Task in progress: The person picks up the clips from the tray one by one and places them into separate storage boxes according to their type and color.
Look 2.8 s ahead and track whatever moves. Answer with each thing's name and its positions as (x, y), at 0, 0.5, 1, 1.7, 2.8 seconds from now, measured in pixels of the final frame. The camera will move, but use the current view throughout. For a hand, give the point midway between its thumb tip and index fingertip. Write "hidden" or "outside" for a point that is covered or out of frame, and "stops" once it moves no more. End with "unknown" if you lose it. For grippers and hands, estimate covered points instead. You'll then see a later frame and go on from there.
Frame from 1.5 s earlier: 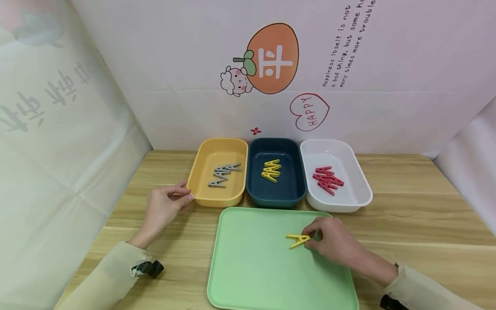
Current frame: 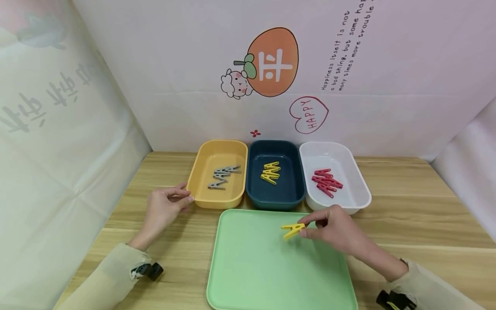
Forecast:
yellow clothespin: (294, 229) (287, 204) (279, 181) (270, 174) (266, 183)
right hand: (303, 230) (298, 205) (290, 181) (281, 171) (279, 171)

